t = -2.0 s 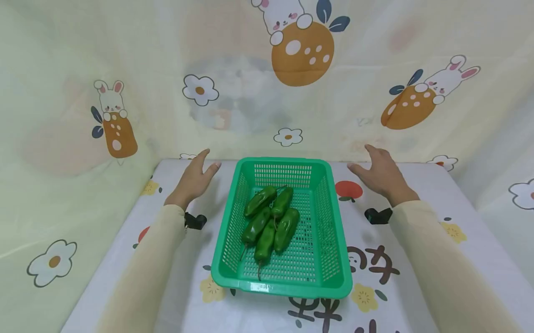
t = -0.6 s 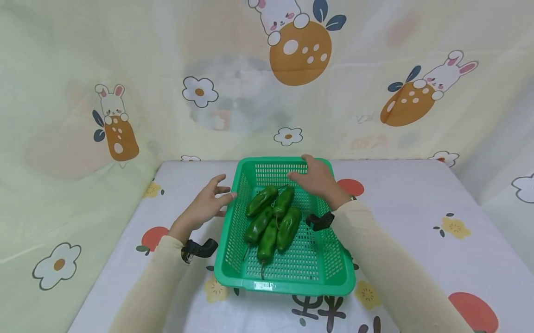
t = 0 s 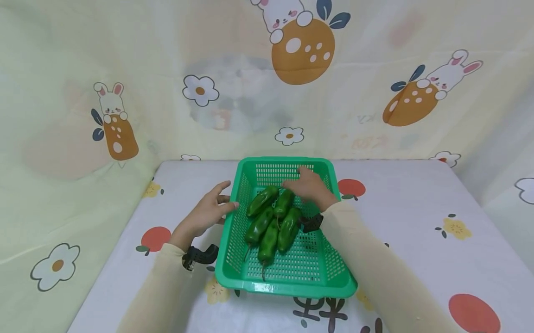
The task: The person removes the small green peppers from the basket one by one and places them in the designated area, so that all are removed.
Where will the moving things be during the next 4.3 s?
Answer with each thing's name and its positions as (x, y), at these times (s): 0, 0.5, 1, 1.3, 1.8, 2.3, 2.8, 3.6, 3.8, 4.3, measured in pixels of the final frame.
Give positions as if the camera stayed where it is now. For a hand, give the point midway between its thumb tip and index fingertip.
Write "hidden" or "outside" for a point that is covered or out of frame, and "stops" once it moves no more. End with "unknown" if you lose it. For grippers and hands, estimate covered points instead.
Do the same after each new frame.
small green pepper: (284, 203) (283, 203) (283, 203) (285, 204) (287, 206) (290, 203) (292, 193) (298, 189) (302, 187) (308, 184)
right hand: (299, 174) (295, 184) (293, 194) (294, 194) (294, 195) (296, 192) (299, 181) (303, 178) (307, 175) (313, 174)

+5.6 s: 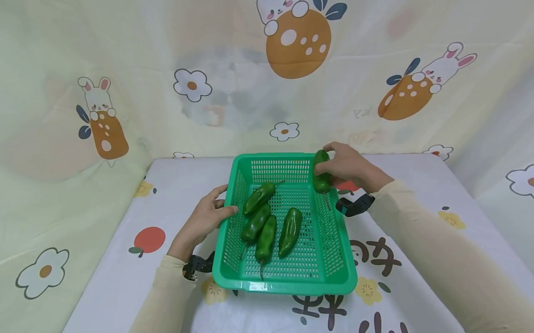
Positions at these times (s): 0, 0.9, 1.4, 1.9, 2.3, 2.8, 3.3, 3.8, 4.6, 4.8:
small green pepper: (322, 172) (336, 168) (342, 170) (345, 173) (348, 177) (349, 182) (350, 187) (351, 192) (351, 196) (351, 197)
right hand: (326, 160) (339, 157) (346, 158) (350, 161) (353, 165) (353, 170) (354, 176) (355, 181) (354, 186) (354, 187)

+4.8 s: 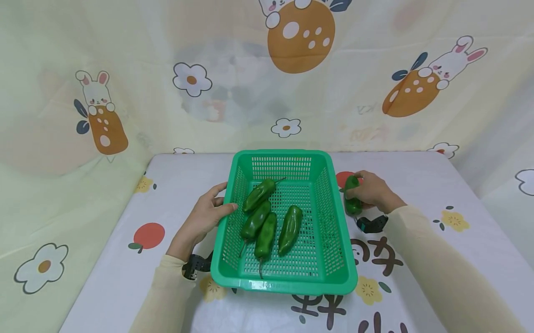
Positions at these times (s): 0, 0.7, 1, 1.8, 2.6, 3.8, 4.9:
right hand: (357, 185) (356, 187) (357, 187) (351, 169) (323, 159) (296, 198) (296, 209)

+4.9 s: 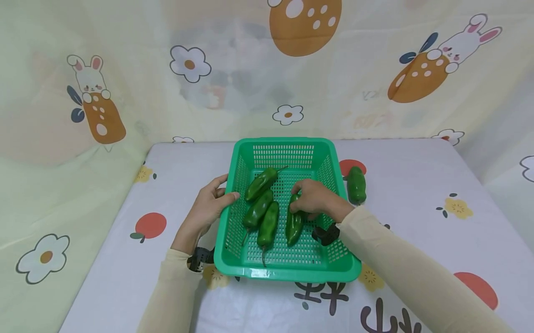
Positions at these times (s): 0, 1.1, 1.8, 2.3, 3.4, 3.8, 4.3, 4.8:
small green pepper: (295, 219) (298, 219) (302, 215) (309, 206) (329, 190) (338, 183) (351, 179) (364, 177)
right hand: (299, 199) (298, 198) (301, 193) (310, 186) (328, 169) (338, 161) (352, 156) (364, 155)

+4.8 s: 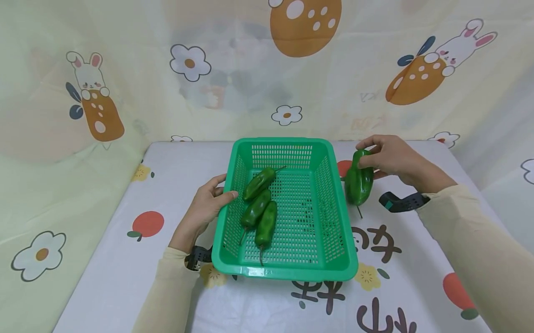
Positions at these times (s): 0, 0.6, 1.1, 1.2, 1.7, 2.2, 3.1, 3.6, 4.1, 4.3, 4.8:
small green pepper: (361, 178) (368, 177) (371, 177) (372, 177) (372, 180) (370, 181) (368, 184) stops
right hand: (362, 156) (368, 158) (371, 161) (372, 162) (373, 165) (372, 168) (372, 171) (373, 171) (371, 163) (367, 159) (353, 148)

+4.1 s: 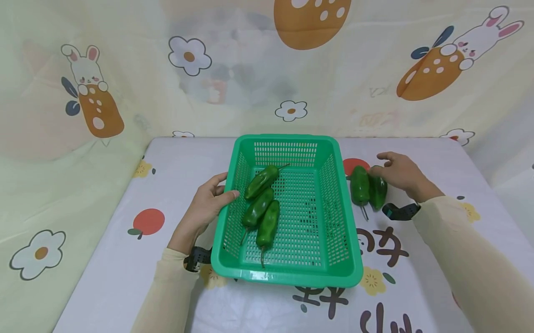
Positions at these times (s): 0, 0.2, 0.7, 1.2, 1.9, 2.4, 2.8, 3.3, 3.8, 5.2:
small green pepper: (268, 226) (268, 226) (268, 226) (268, 226) (268, 226) (268, 226) (269, 228) (272, 228) (278, 228) (315, 192)
right hand: (379, 163) (375, 158) (361, 147) (326, 149) (286, 183) (281, 197) (278, 207) (280, 205) (282, 202) (317, 172)

